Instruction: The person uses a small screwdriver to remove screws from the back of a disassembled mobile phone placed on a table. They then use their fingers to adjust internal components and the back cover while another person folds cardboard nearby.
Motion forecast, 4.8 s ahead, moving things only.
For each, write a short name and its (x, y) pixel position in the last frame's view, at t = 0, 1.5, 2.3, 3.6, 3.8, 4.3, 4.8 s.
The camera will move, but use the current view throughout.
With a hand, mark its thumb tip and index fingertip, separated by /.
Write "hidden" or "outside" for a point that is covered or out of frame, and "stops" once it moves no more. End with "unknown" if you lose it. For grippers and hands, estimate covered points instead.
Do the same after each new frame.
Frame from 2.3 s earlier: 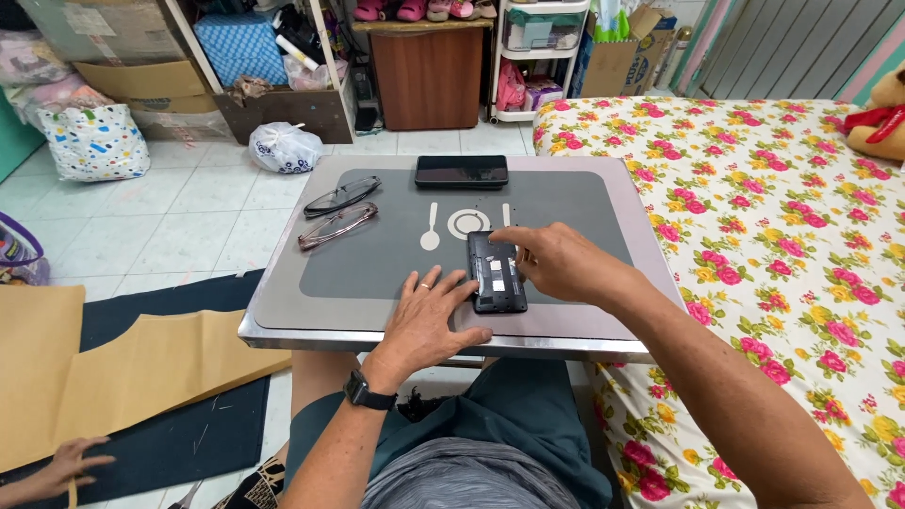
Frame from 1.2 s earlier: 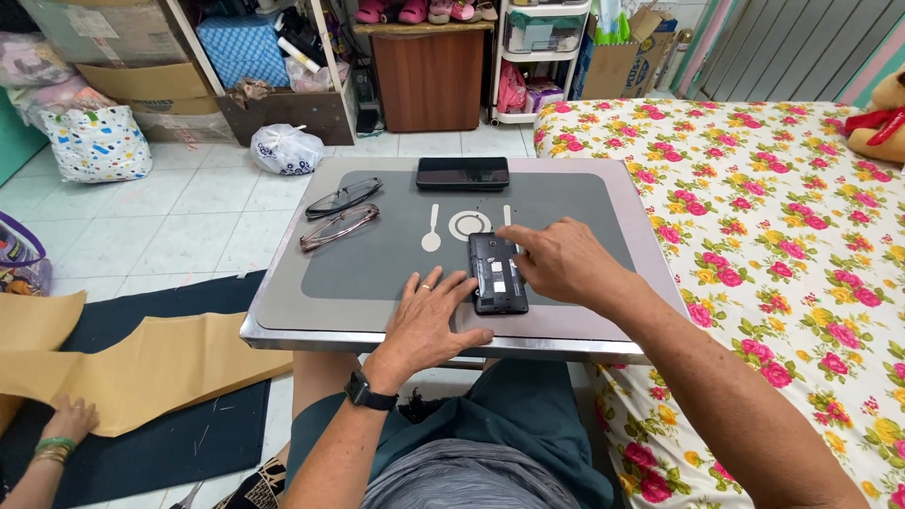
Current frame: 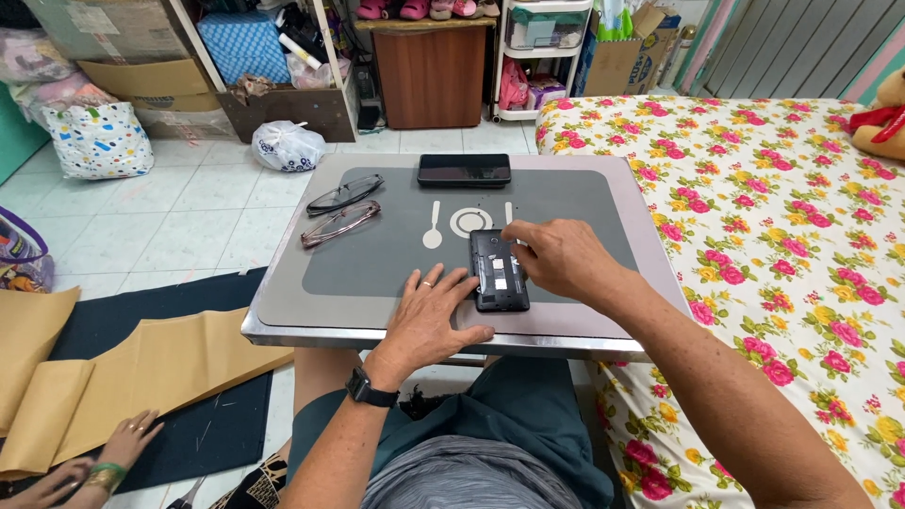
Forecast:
small gold screwdriver: hidden hidden (522, 254) (542, 259) (549, 265) (551, 273) (545, 265)
left hand: (496, 334)/(477, 281) (497, 333)/(478, 282) (493, 334)/(476, 282) (477, 355)/(478, 290) (479, 347)/(471, 287) (477, 348)/(469, 291) (457, 283)/(463, 242)
right hand: (518, 246)/(508, 241) (523, 255)/(498, 240) (526, 254)/(501, 238) (528, 262)/(527, 233) (535, 259)/(540, 239) (551, 274)/(543, 246) (538, 268)/(535, 253)

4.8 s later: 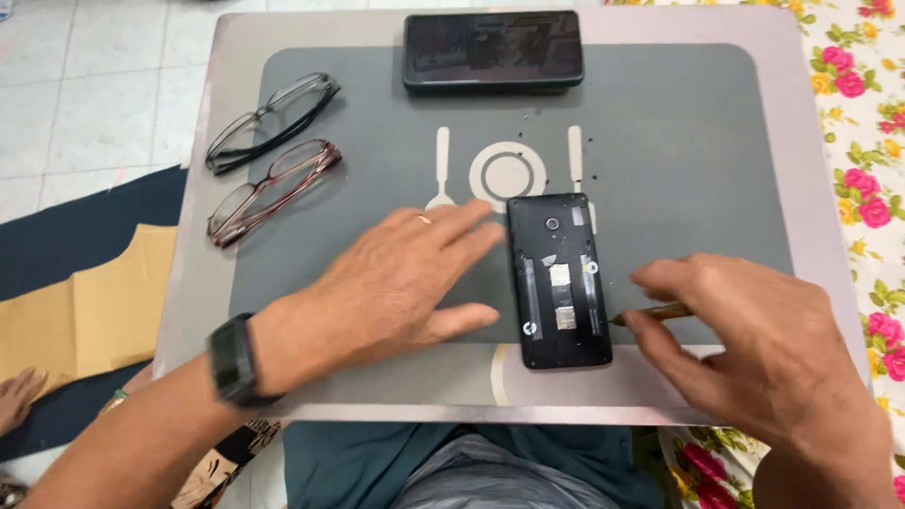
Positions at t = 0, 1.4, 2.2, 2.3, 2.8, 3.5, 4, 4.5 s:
small gold screwdriver: (659, 312) (615, 84) (599, 81) (602, 85) (617, 143) (570, 152) (551, 164) (547, 160)
left hand: (490, 317)/(497, 235) (496, 327)/(511, 256) stops
right hand: (640, 310)/(640, 286) (603, 68)/(644, 62) (589, 71)/(618, 41) (593, 76)/(621, 43) (614, 136)/(641, 92) (566, 151)/(545, 94) (559, 160)/(519, 116) (548, 162)/(510, 115)

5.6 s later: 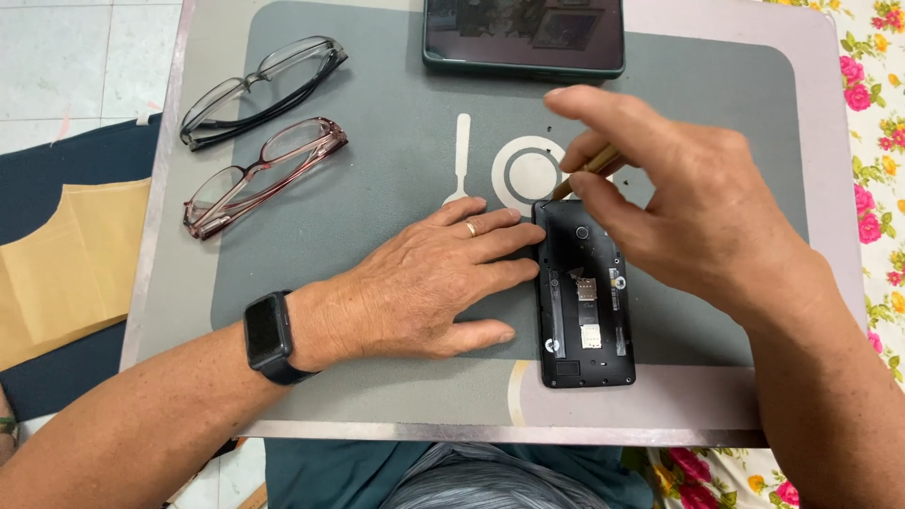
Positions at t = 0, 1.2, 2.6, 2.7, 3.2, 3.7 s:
small gold screwdriver: (590, 168) (547, 169) (553, 169) (555, 178) (551, 170) (554, 185)
left hand: (510, 334)/(532, 271) (569, 425)/(573, 347) (572, 431)/(574, 347) stops
right hand: (595, 174)/(556, 105) (555, 117)/(529, 72) (574, 113)/(549, 57) (566, 122)/(521, 69) (560, 117)/(546, 96) (563, 133)/(537, 109)

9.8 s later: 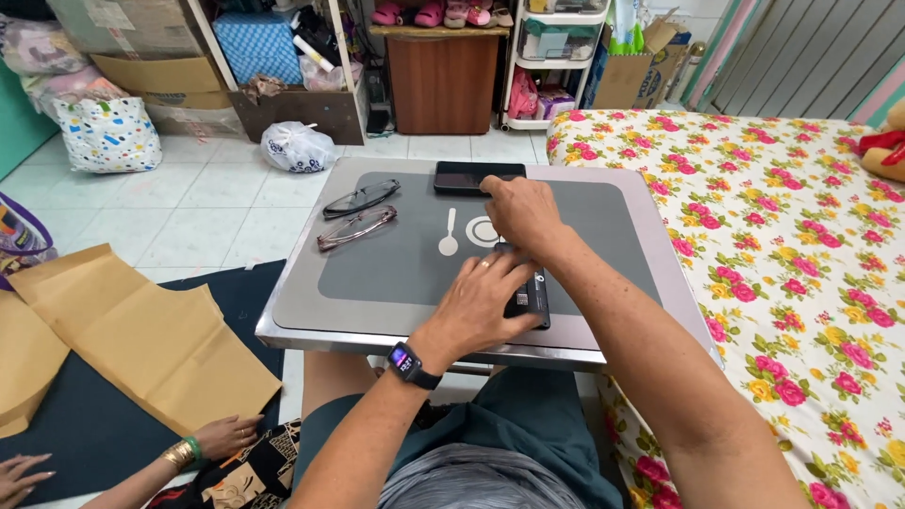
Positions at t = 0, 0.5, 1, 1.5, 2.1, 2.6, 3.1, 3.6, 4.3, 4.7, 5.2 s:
left hand: (541, 322)/(537, 275) (526, 330)/(521, 294) (523, 327)/(521, 295) (525, 330)/(521, 295) (533, 332)/(541, 310) (530, 326)/(540, 312) stops

